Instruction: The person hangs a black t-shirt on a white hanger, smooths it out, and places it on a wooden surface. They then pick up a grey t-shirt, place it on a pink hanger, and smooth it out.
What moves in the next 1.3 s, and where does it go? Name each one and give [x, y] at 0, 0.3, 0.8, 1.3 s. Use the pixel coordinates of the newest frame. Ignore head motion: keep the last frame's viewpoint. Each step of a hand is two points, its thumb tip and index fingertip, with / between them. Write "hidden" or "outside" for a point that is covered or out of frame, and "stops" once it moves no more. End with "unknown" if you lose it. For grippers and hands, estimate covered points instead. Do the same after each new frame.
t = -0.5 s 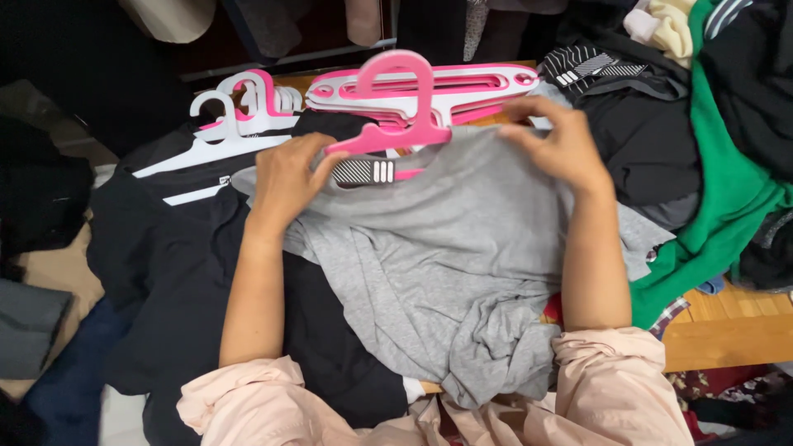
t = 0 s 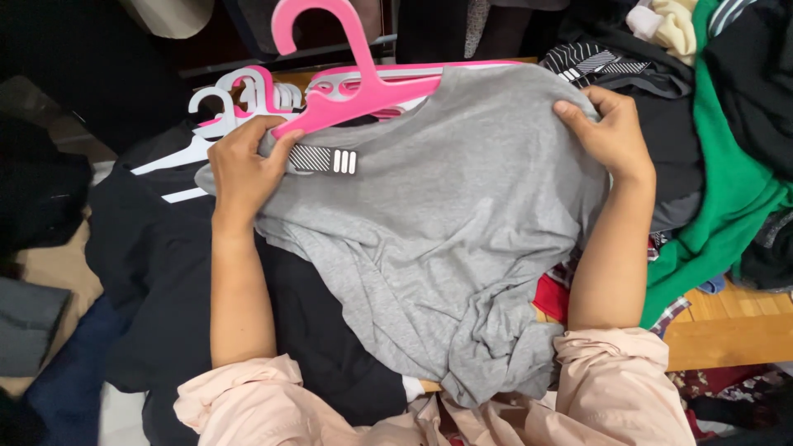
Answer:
grey t-shirt: [434, 223] [429, 241] [429, 254] [430, 255]
pink plastic hanger: [359, 97] [386, 117] [400, 126] [412, 127]
left hand: [299, 133]/[287, 128] [333, 139]/[315, 132] [338, 147]/[326, 144] [326, 130]/[326, 141]
right hand: [554, 107]/[564, 109] [502, 118]/[517, 83] [474, 142]/[482, 112] [461, 146]/[462, 123]

